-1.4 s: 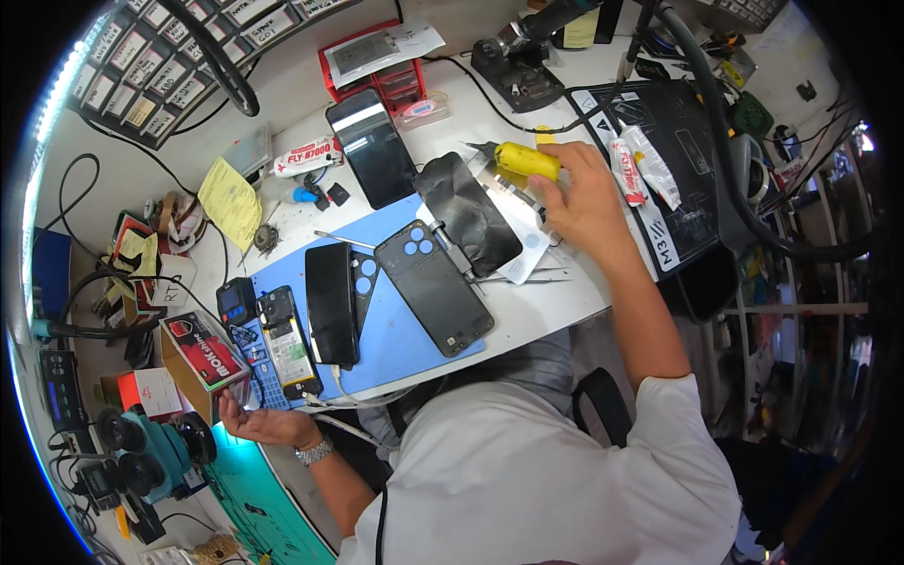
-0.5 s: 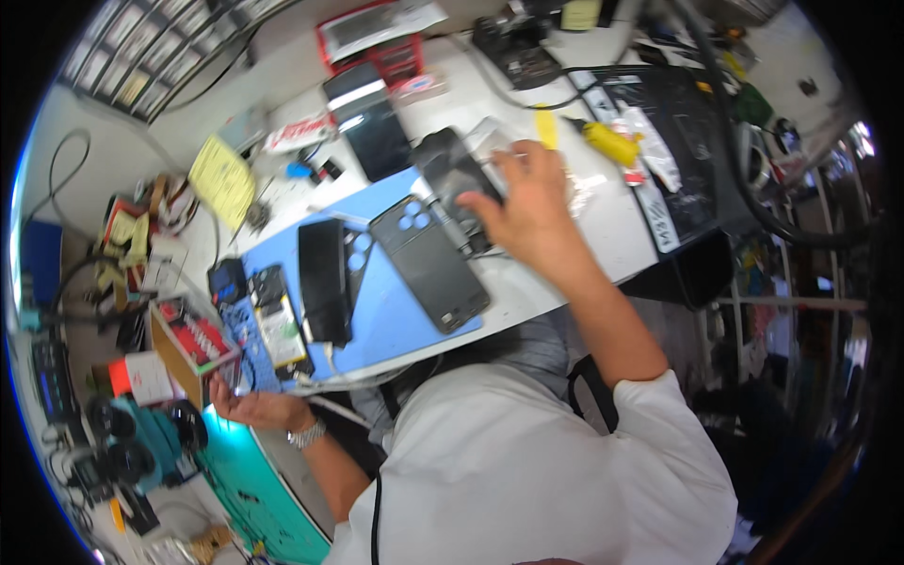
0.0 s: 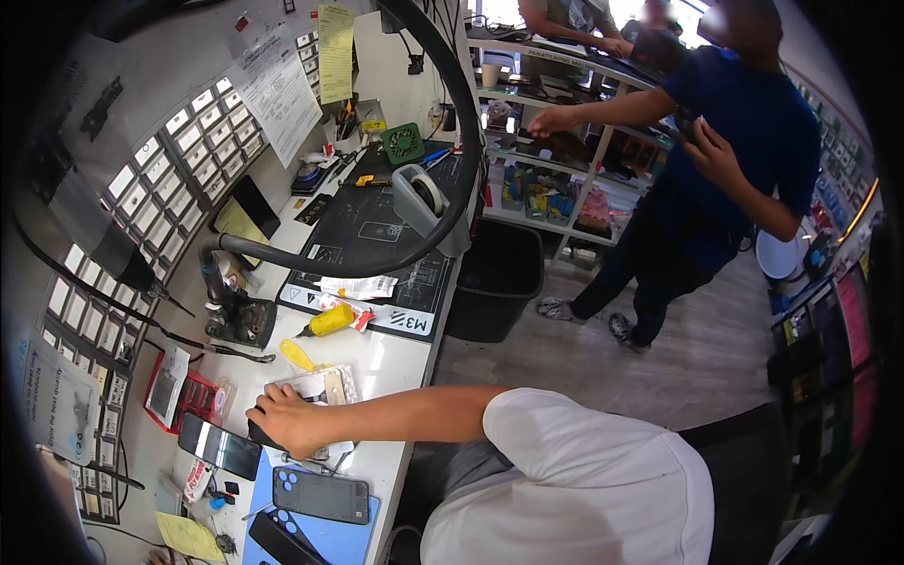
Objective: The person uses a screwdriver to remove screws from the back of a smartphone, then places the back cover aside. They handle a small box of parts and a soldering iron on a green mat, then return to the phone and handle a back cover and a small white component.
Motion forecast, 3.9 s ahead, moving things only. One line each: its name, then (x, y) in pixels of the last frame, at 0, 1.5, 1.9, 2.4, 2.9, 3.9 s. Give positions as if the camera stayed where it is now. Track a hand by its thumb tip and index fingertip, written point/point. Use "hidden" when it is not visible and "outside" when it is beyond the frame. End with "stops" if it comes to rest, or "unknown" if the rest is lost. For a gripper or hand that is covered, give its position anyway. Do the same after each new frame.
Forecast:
black glossy screen protector: (266, 432) (400, 490) (417, 497) (415, 497) (411, 483) hidden
right hand: (298, 446)/(262, 417) (392, 456)/(387, 434) (403, 463)/(395, 443) (394, 457)/(386, 434) (379, 438)/(381, 420) outside

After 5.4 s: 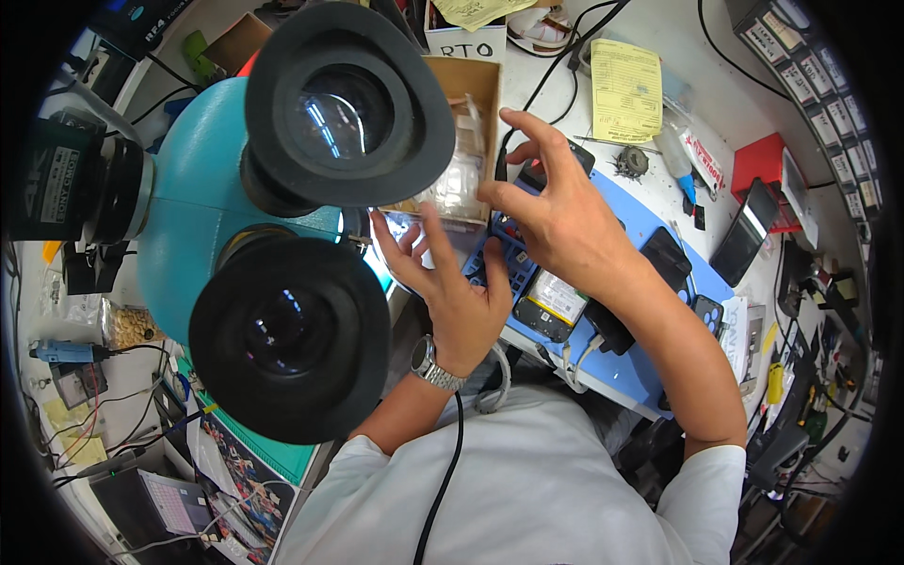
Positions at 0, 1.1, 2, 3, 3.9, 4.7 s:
red MOKshine cardboard parts box: (455, 141) (577, 274) (550, 278) (550, 279) (555, 282) (559, 278)
left hand: (489, 245)/(420, 198) (533, 351)/(508, 295) (519, 354)/(485, 286) (512, 350)/(485, 281) (519, 356)/(489, 292) (529, 350)/(498, 284)
right hand: (519, 218)/(488, 191) (566, 304)/(542, 279) (587, 289)/(582, 279) (612, 244)/(601, 233) (628, 291)/(595, 277) (606, 274)/(613, 265)

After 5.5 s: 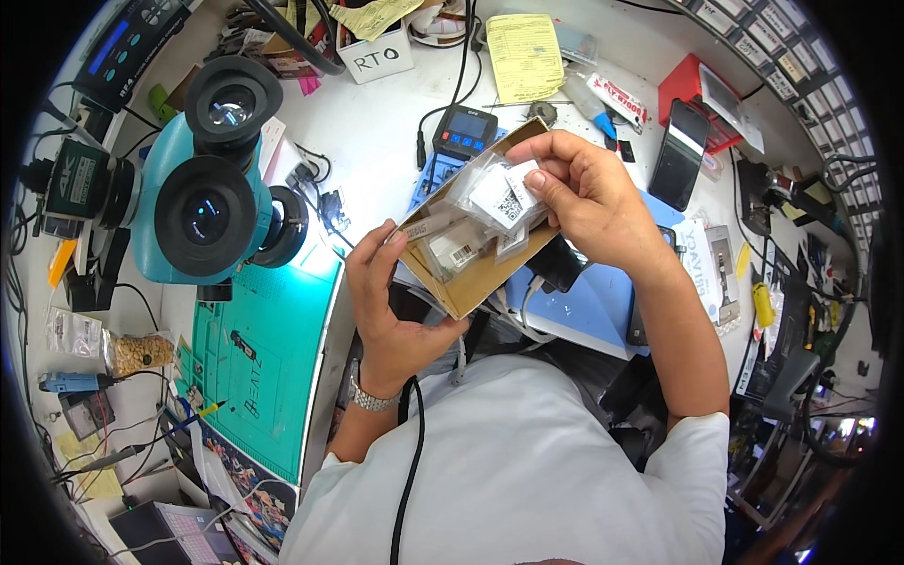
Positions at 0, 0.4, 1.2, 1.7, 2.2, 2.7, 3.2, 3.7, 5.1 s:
black glossy screen protector: (632, 382) (632, 382) (632, 382) (632, 382) (632, 382) (632, 382) (632, 382) (632, 382) (738, 321)
red MOKshine cardboard parts box: (473, 223) (475, 224) (477, 221) (482, 219) (485, 216) (416, 176) (398, 151) stops
small clear bag with white part: (503, 195) (505, 193) (564, 196) (573, 184) (596, 171) (765, 253) (696, 376) (653, 402) (710, 334)
black backless smartphone with white battery label: (562, 260) (562, 260) (562, 260) (562, 260) (562, 260) (562, 260) (562, 260) (562, 260) (586, 221)
left hand: (459, 306)/(403, 233) (460, 305)/(404, 231) (457, 303)/(402, 234) (456, 301)/(404, 232) (454, 301)/(399, 233) (429, 264)/(339, 220) (415, 226)/(321, 205) (411, 215)/(298, 217) (574, 259)/(563, 224)
right hand: (528, 177)/(510, 163) (528, 173)/(512, 160) (572, 191)/(580, 185) (599, 194)/(593, 195) (610, 174)/(605, 179) (746, 274)/(750, 265) (694, 370)/(689, 362) (643, 383)/(641, 388) (696, 321)/(700, 318)

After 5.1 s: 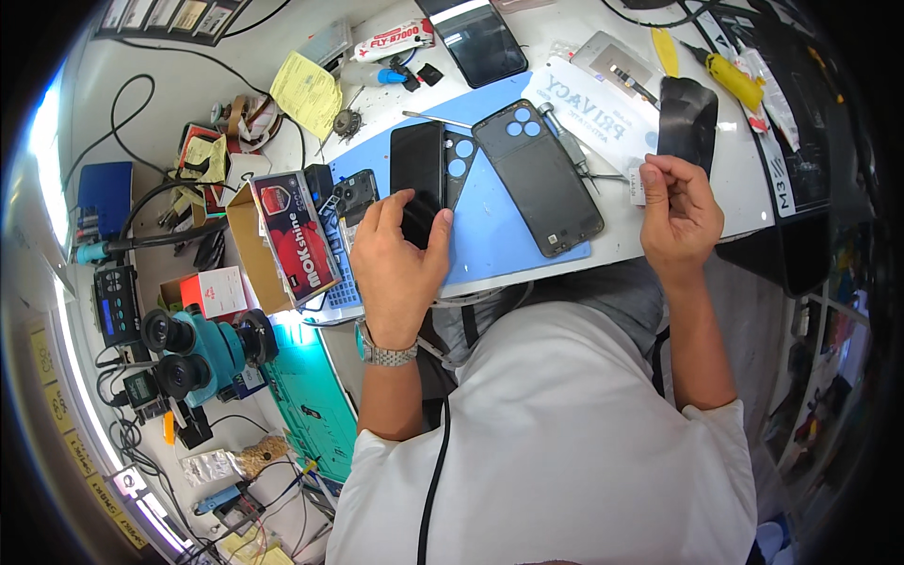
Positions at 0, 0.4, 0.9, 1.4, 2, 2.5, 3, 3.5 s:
black glossy screen protector: (686, 130) (689, 135) (690, 132) (690, 133) (707, 147) stops
small clear bag with white part: (637, 182) (631, 186) (630, 186) (628, 186) (616, 190) (605, 194) stops
black backless smartphone with white battery label: (417, 179) (418, 177) (404, 168) (385, 170) (355, 196) (356, 209) (360, 219) (387, 208)
white charging cable: (459, 302) (459, 302) (442, 301) (422, 302) (398, 294) (407, 302) (421, 306) hidden
left hand: (441, 215)/(408, 196) (445, 209)/(403, 183) (420, 193)/(396, 183) (384, 191)/(378, 183) (327, 211)/(335, 195) (329, 232)/(335, 212) (336, 243)/(342, 221) (382, 234)/(379, 205)
right hand: (639, 167)/(644, 159) (631, 168)/(639, 163) (630, 170)/(637, 165) (632, 168)/(637, 163) (619, 167)/(621, 146) (622, 169)/(624, 144) (625, 170)/(628, 150) (434, 285)/(423, 224)

